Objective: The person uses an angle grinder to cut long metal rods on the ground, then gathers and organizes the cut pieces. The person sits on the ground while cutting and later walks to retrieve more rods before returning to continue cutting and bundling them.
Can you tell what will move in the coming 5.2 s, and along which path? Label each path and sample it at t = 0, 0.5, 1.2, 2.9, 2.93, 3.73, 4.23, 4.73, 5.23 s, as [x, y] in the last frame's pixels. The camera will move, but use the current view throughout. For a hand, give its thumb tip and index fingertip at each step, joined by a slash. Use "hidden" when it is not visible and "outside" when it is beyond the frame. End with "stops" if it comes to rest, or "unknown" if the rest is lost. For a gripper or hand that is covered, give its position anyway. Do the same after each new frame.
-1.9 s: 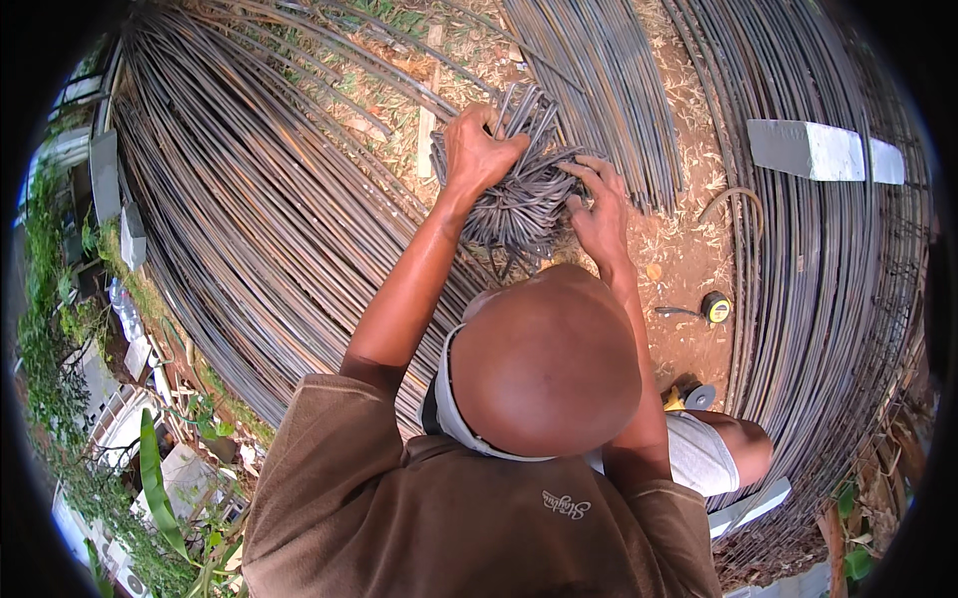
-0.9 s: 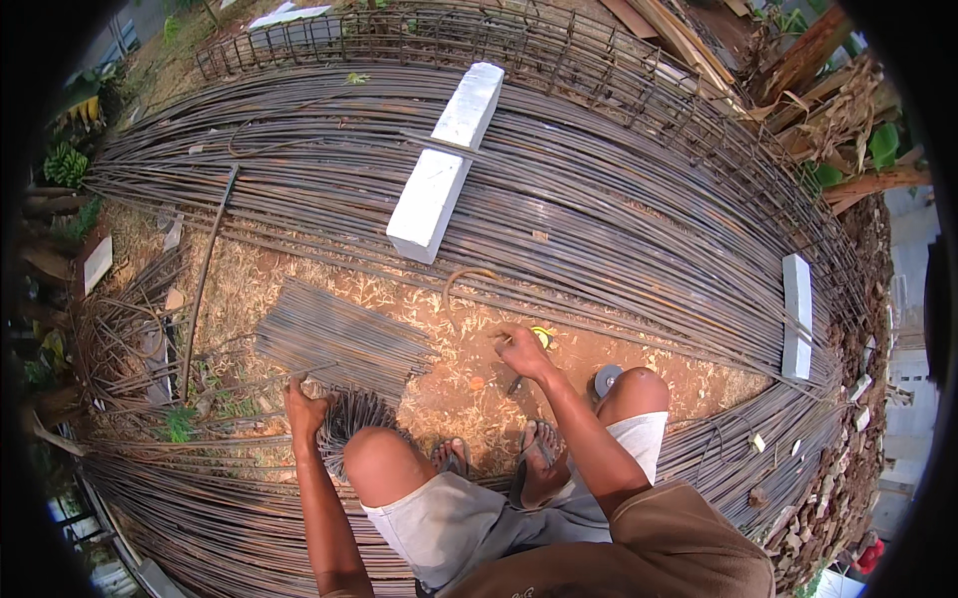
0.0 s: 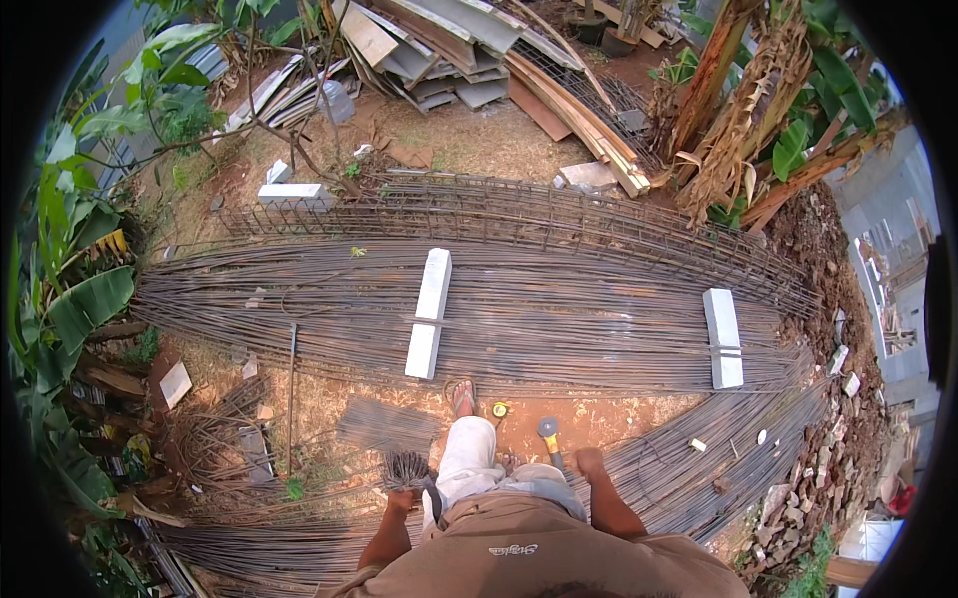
left hand: [415, 483]/[421, 486] [369, 293]/[368, 294] [434, 315]/[436, 319] [532, 70]/[531, 71] [536, 58]/[536, 58] [524, 35]/[516, 30] [562, 33]/[552, 33] [581, 17]/[579, 19] [617, 16]/[617, 17]
right hand: [574, 456]/[572, 456] [600, 359]/[602, 349] [601, 304]/[597, 305] [621, 121]/[619, 124] [621, 116]/[618, 118] [622, 89]/[621, 93] [660, 52]/[658, 52] [657, 58]/[656, 60] [673, 45]/[671, 48]

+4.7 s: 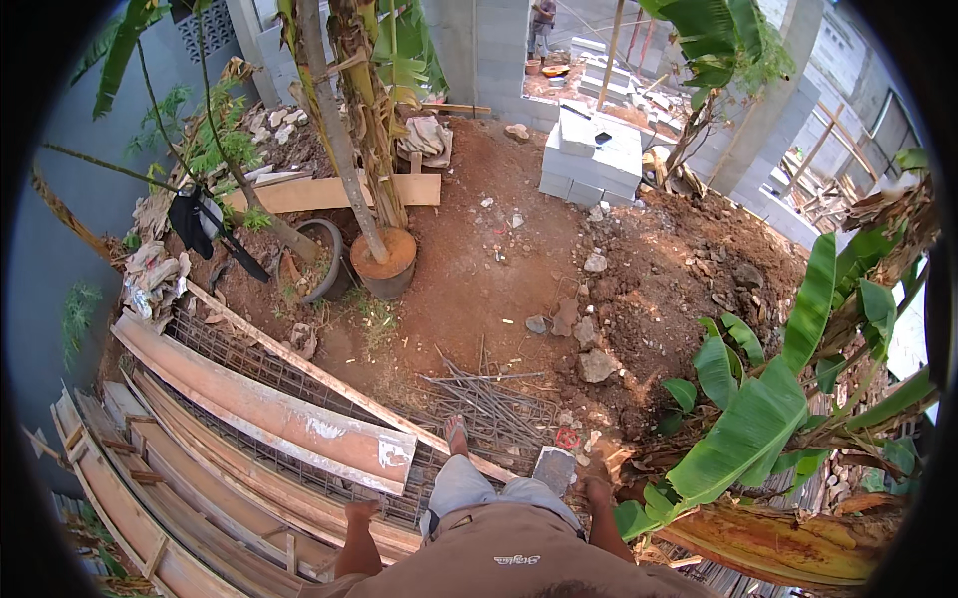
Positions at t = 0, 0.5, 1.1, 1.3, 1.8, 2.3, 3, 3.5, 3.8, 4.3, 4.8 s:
long-handled metal pincers: [576, 111] [576, 111] [576, 111] [576, 111] [576, 111] [591, 110] [594, 96] [624, 100] [591, 119] [553, 153] [534, 193]
left hand: [378, 505]/[377, 503] [390, 335]/[391, 335] [413, 267]/[411, 282] [437, 225]/[442, 241] [540, 118]/[541, 119] [591, 111]/[595, 109] [597, 90]/[594, 89] [622, 88]/[626, 95] [603, 106]/[605, 126] [566, 146]/[561, 159] [536, 179]/[528, 193]
right hand: [582, 480]/[579, 476] [573, 367]/[570, 370] [564, 262]/[568, 264] [568, 169]/[563, 173] [606, 205]/[604, 208] [582, 165]/[578, 169] [589, 156]/[588, 160] [613, 95]/[617, 99] [581, 107]/[583, 112] [553, 135]/[548, 139] [538, 172]/[534, 179]

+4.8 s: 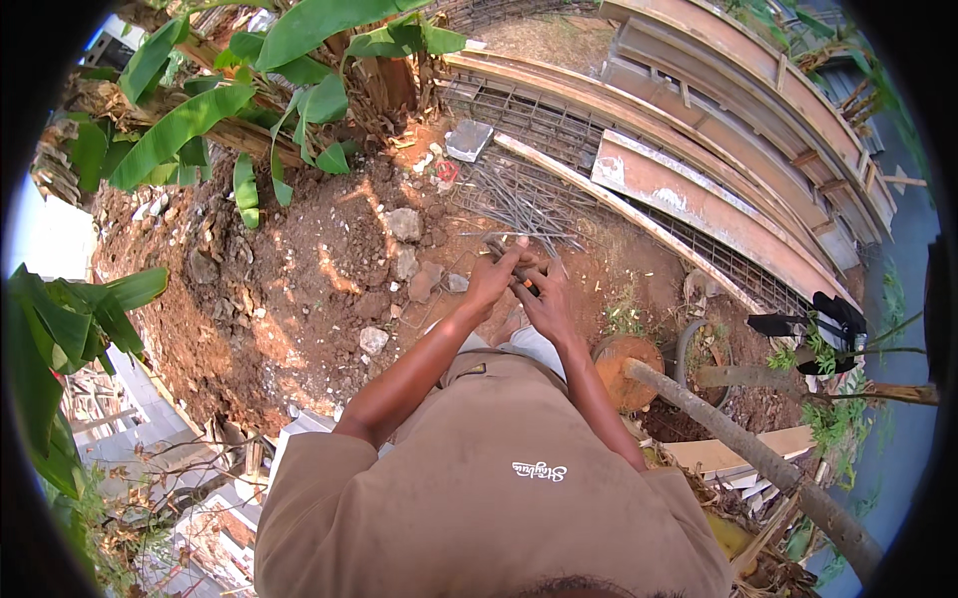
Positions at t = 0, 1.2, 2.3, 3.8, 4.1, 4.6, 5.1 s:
long-handled metal pincers: [516, 268] [599, 132] outside outside outside outside outside
left hand: [527, 247]/[529, 262] [422, 140]/[420, 146] [463, 18]/[463, 21] outside outside outside outside
right hand: [512, 287]/[517, 281] [593, 136]/[596, 154] outside/[582, 0] outside outside outside outside

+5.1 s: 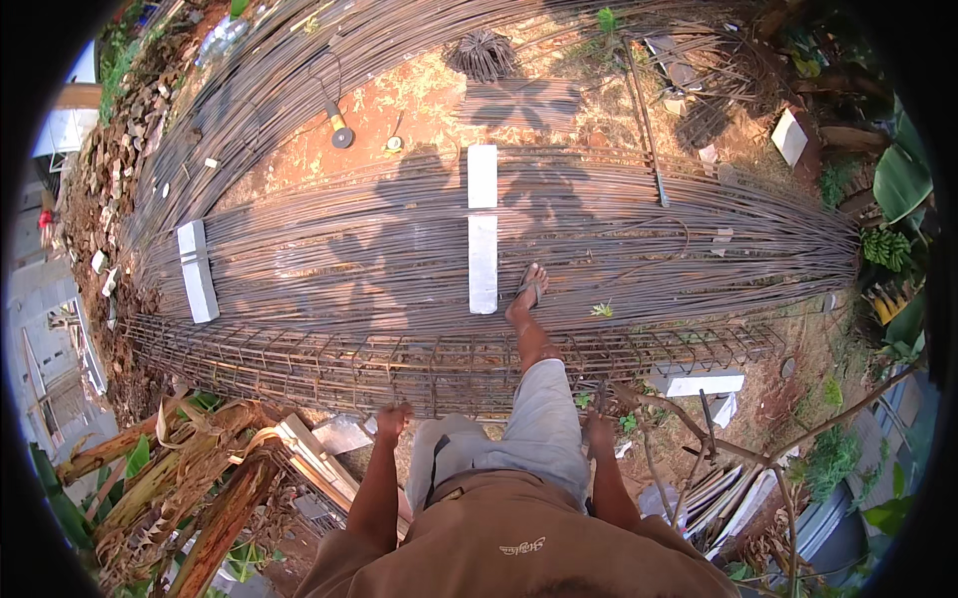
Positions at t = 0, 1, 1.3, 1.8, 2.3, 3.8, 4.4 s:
long-handled metal pincers: [597, 407] [686, 188] [669, 64] outside outside outside [465, 37]
left hand: [407, 403]/[409, 408] [495, 177]/[494, 195] [516, 89]/[509, 101] unknown
right hand: [590, 411]/[585, 422] [679, 191]/[686, 207] [663, 69]/[670, 78] outside outside outside [482, 36]/[481, 33]

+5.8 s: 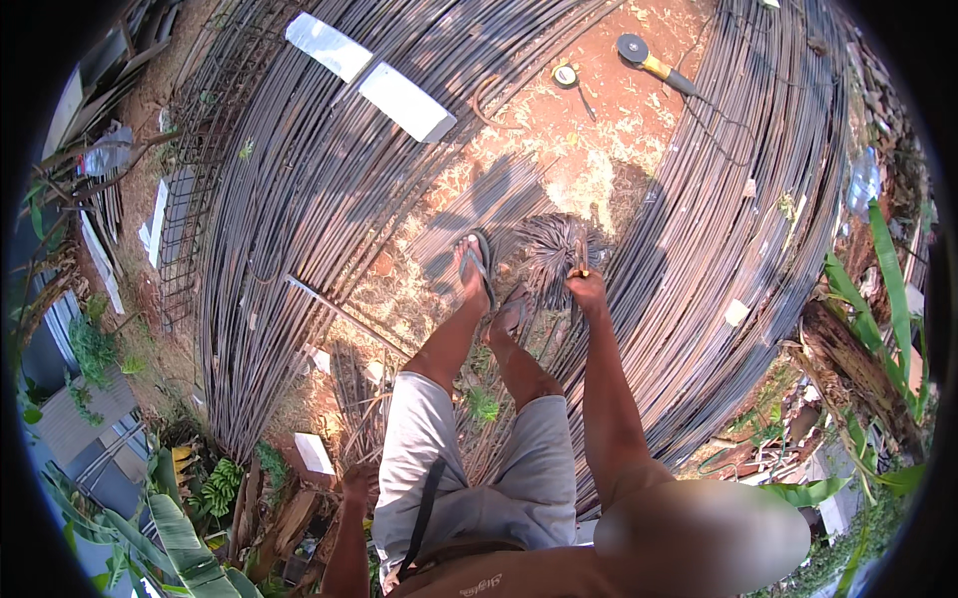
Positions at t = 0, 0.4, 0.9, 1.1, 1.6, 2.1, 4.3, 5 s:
bundle of bent rebar stirrups: [557, 257] [521, 208] [440, 190] [462, 181] [471, 189] [481, 185] [495, 198] [495, 194]
long-handled metal pincers: [581, 260] [536, 232] [468, 173] [503, 164] [538, 146] [479, 130] [504, 153] [498, 155]
left hand: [371, 467]/[377, 467] [398, 392]/[405, 391] [436, 377]/[443, 374] [460, 331]/[467, 333] [461, 181]/[441, 185] [454, 153]/[438, 168] [477, 186]/[463, 196] [469, 175]/[464, 187]
right hand: [563, 277]/[566, 273] [525, 263]/[529, 260] [480, 203]/[479, 194] [506, 183]/[506, 176] [544, 160]/[537, 156] [468, 155]/[483, 143] [511, 168]/[504, 155] [500, 154]/[502, 147]

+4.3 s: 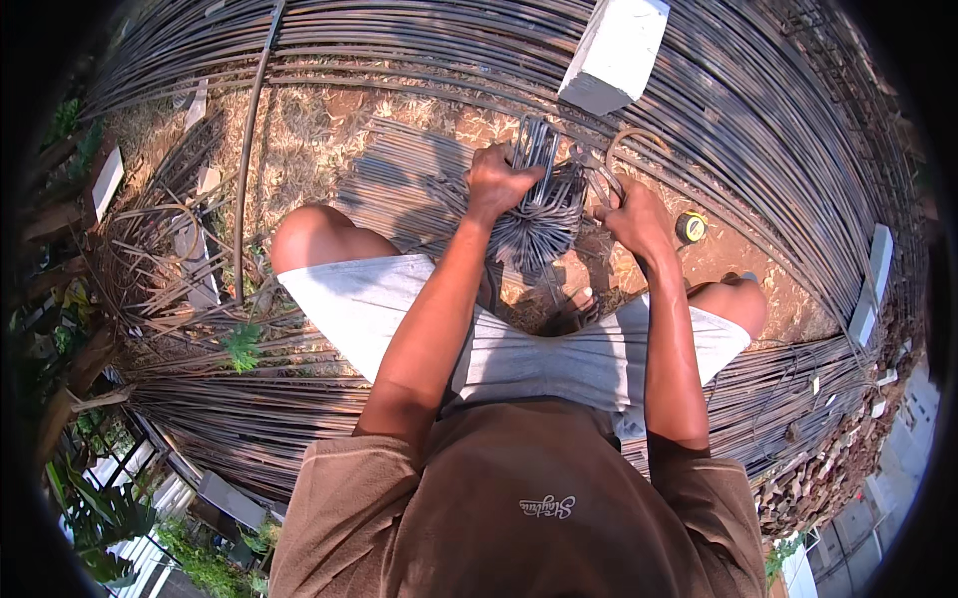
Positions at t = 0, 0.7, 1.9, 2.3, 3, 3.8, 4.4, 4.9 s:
bundle of bent rebar stirrups: [530, 202] [534, 200] [538, 199] [533, 200] [537, 197] [529, 194] [523, 177] [505, 188]
long-handled metal pincers: [614, 196] [602, 186] [610, 186] [604, 187] [611, 172] [571, 205] [597, 223] [551, 269]
left hand: [543, 172]/[511, 155] [554, 155]/[525, 153] [572, 164]/[549, 131] [566, 165]/[542, 132] [569, 159]/[547, 132] [544, 157]/[527, 134] [510, 149]/[507, 139] [514, 223]/[508, 208]
right hand: [598, 212]/[608, 196] [608, 190]/[614, 188] [589, 199]/[595, 195] [586, 190]/[595, 181] [586, 189]/[591, 177] [585, 230]/[581, 220] [600, 242]/[592, 231] [544, 259]/[534, 256]

